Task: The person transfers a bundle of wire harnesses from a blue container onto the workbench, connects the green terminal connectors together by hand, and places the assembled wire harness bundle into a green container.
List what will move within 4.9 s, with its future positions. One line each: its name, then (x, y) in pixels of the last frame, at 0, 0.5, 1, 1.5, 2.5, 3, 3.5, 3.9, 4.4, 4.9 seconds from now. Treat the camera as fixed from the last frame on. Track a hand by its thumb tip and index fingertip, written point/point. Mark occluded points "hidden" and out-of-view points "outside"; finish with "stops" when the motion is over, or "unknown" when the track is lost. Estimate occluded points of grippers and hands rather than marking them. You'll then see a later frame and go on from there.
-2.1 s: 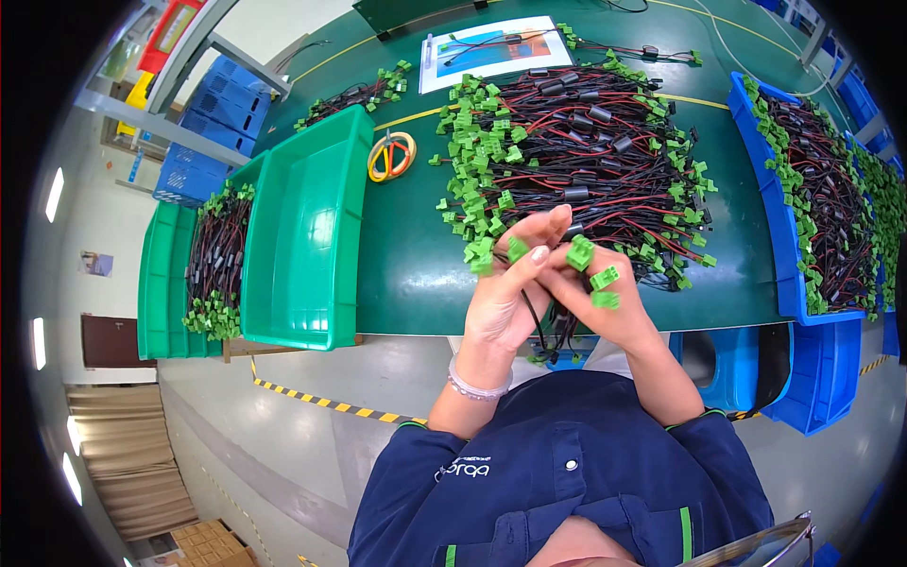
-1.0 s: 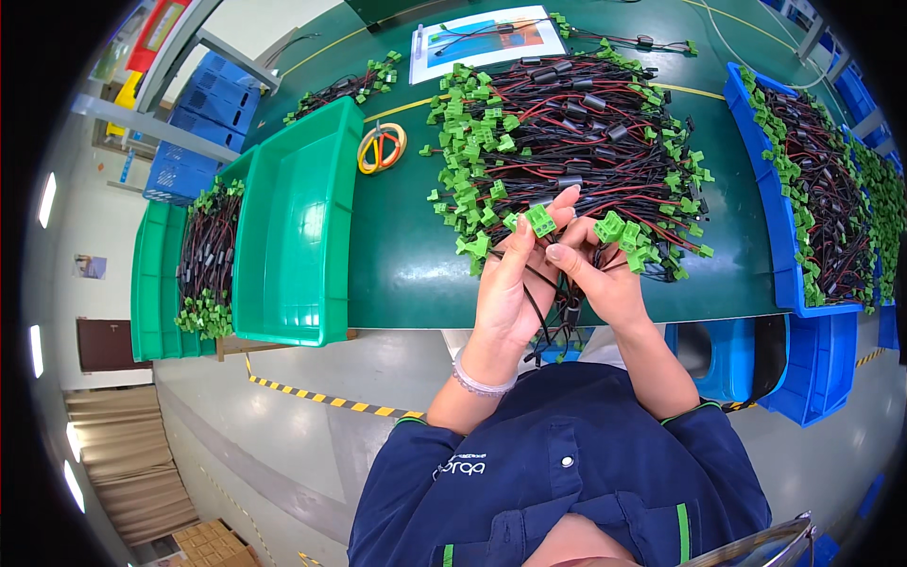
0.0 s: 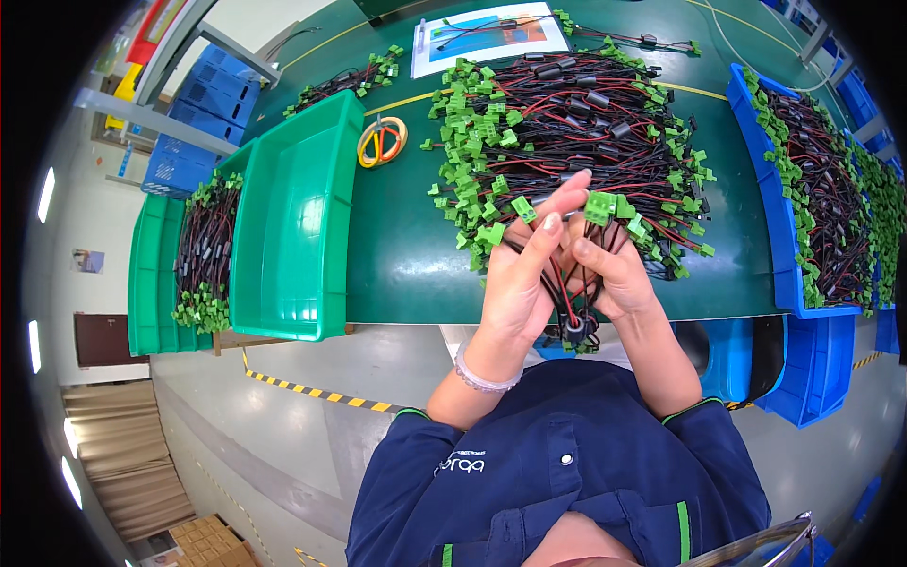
bundle of black and red wire harnesses with green connectors: (575, 315) (565, 307) (563, 306) (564, 306) (565, 315) (559, 305) (558, 295) (552, 297) (573, 304) (582, 307)
left hand: (549, 217)/(579, 189) (509, 201)/(556, 206) (479, 217)/(538, 200) (481, 222)/(536, 208) (504, 211)/(542, 209) (479, 203)/(525, 215) (514, 200)/(544, 201) (534, 207)/(542, 200) (511, 203)/(510, 219) (527, 217)/(506, 251)
right hand: (573, 241)/(579, 248) (545, 260)/(559, 265) (551, 264)/(560, 265) (544, 269)/(559, 261) (587, 242)/(549, 278) (584, 237)/(567, 248) (542, 240)/(550, 251) (519, 274)/(542, 259) (558, 253)/(604, 252) (557, 262)/(554, 262)

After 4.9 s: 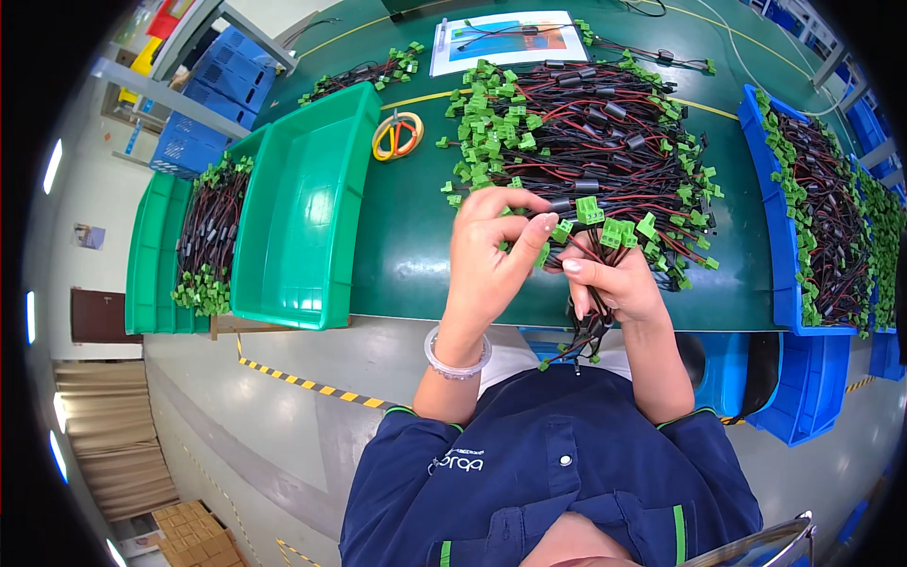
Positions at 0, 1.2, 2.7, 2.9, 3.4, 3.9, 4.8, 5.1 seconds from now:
bundle of black and red wire harnesses with green connectors: (592, 309) (586, 294) (549, 297) (541, 292) (538, 279) (533, 291) (544, 305) (546, 301)
left hand: (544, 218)/(520, 251) (618, 322)/(602, 226) (532, 206)/(554, 228) (526, 200)/(553, 227) (480, 200)/(508, 225) (463, 225)/(465, 254) (465, 228)/(478, 249) (454, 217)/(474, 222)
right hand: (570, 264)/(567, 264) (554, 262)/(574, 227) (592, 299)/(545, 282) (568, 299)/(548, 276) (564, 307)/(563, 263) (587, 309)/(576, 279) (576, 319)/(566, 275) (535, 349)/(556, 255)

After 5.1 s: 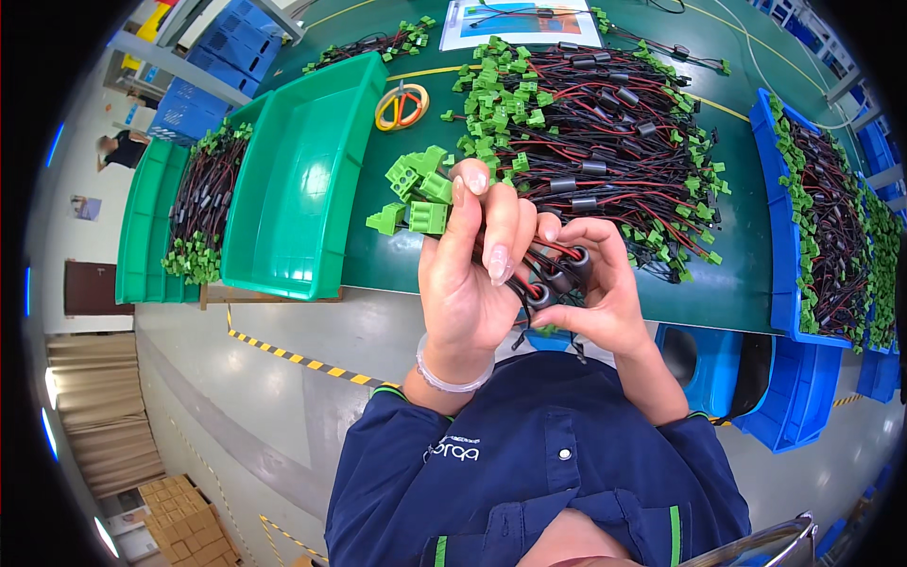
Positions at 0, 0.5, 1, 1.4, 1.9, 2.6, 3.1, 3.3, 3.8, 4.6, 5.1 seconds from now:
bundle of black and red wire harnesses with green connectors: (550, 276) (492, 322) (554, 367) (594, 359) (564, 294) (614, 380) (557, 285) (522, 299) (556, 338) (570, 384) (583, 379)
left hand: (459, 179)/(480, 185) (394, 260)/(449, 285) (497, 400)/(520, 390) (556, 346)/(574, 338) (475, 208)/(495, 241) (564, 367)/(586, 369) (523, 213)/(548, 218) (473, 215)/(502, 214) (550, 276)/(580, 270) (576, 341)/(631, 287) (588, 298)/(635, 299)
right hand: (533, 329)/(560, 232) (518, 369)/(504, 338) (664, 418)/(655, 414) (627, 372)/(632, 344) (583, 325)/(556, 300) (636, 362)/(599, 354) (586, 278)/(562, 337) (538, 259)/(495, 299) (557, 380)/(573, 337) (572, 428)/(544, 394) (566, 440)/(571, 393)

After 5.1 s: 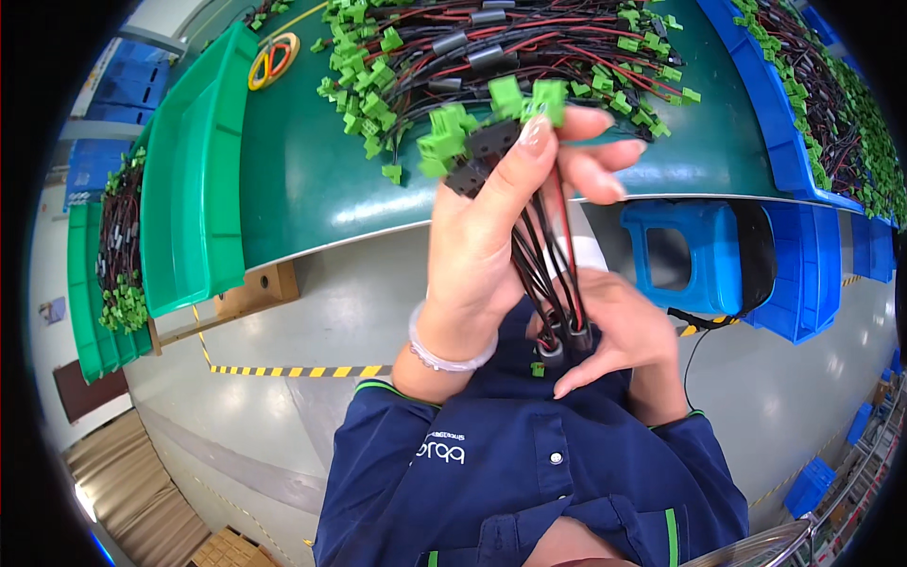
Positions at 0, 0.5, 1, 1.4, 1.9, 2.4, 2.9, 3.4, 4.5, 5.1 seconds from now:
bundle of black and red wire harnesses with green connectors: (553, 291) (553, 254) (540, 241) (543, 240) (540, 242) (536, 244) (530, 234) (536, 236) (532, 233) (546, 244)
left hand: (503, 128)/(593, 114) (558, 134)/(585, 109) (531, 127)/(575, 106) (561, 152)/(552, 114) (558, 160)/(541, 112) (555, 163)/(559, 126) (520, 135)/(559, 130) (521, 132)/(547, 123) (456, 131)/(512, 109) (465, 137)/(511, 116)
right hand: (559, 390)/(547, 320) (584, 199)/(580, 192) (554, 194)/(557, 181) (572, 173)/(578, 175) (570, 208)/(577, 207) (587, 189)/(585, 188) (603, 193)/(607, 216) (551, 185)/(546, 178) (540, 193)/(548, 186) (532, 206)/(560, 207)

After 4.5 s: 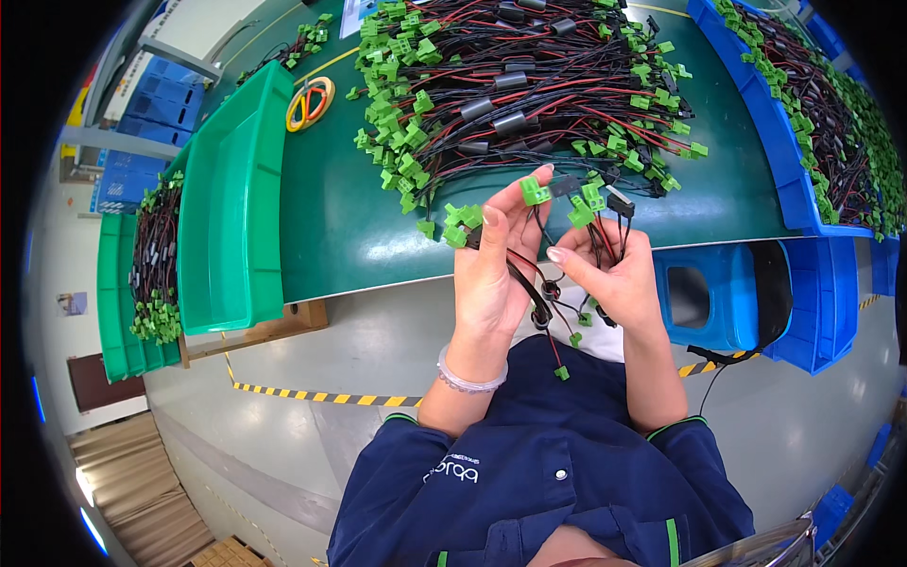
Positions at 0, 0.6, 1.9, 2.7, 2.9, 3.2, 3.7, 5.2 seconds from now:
bundle of black and red wire harnesses with green connectors: (550, 291) (561, 301) (554, 297) (555, 296) (555, 294) (556, 297) (557, 301) (565, 272)
left hand: (484, 202)/(533, 176) (491, 208)/(532, 185) (480, 214)/(517, 214) (507, 211)/(547, 188) (481, 210)/(524, 183) (484, 210)/(533, 192) (461, 210)/(513, 210) (444, 234)/(520, 188)
right hand: (558, 253)/(565, 246) (550, 266)/(575, 266) (551, 262)/(565, 262) (529, 243)/(530, 230) (532, 252)/(536, 249) (525, 263)/(547, 259) (524, 273)/(537, 266) (518, 264)/(527, 238)

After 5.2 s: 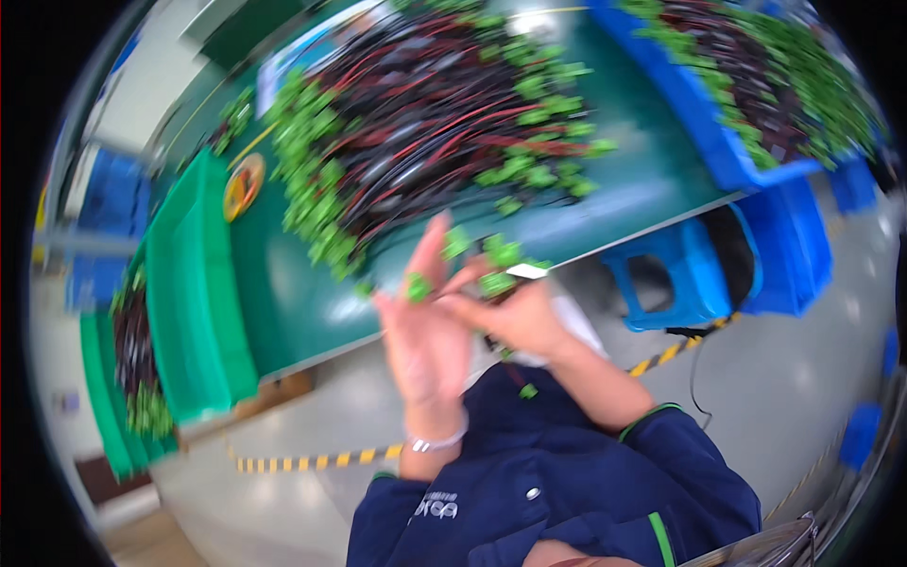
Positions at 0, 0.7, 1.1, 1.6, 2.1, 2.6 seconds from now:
bundle of black and red wire harnesses with green connectors: (493, 305) (486, 324) (521, 332) (507, 336) (113, 296) (210, 312)
left hand: (369, 298)/(435, 235) (375, 263)/(414, 223) (441, 280)/(463, 276) (520, 385)/(548, 336) (120, 299)/(137, 284) (218, 322)/(201, 317)
right hand: (449, 307)/(453, 280) (437, 313)/(428, 284) (490, 323)/(497, 314) (549, 133)/(545, 188) (466, 339)/(433, 321) (568, 323)/(542, 306)

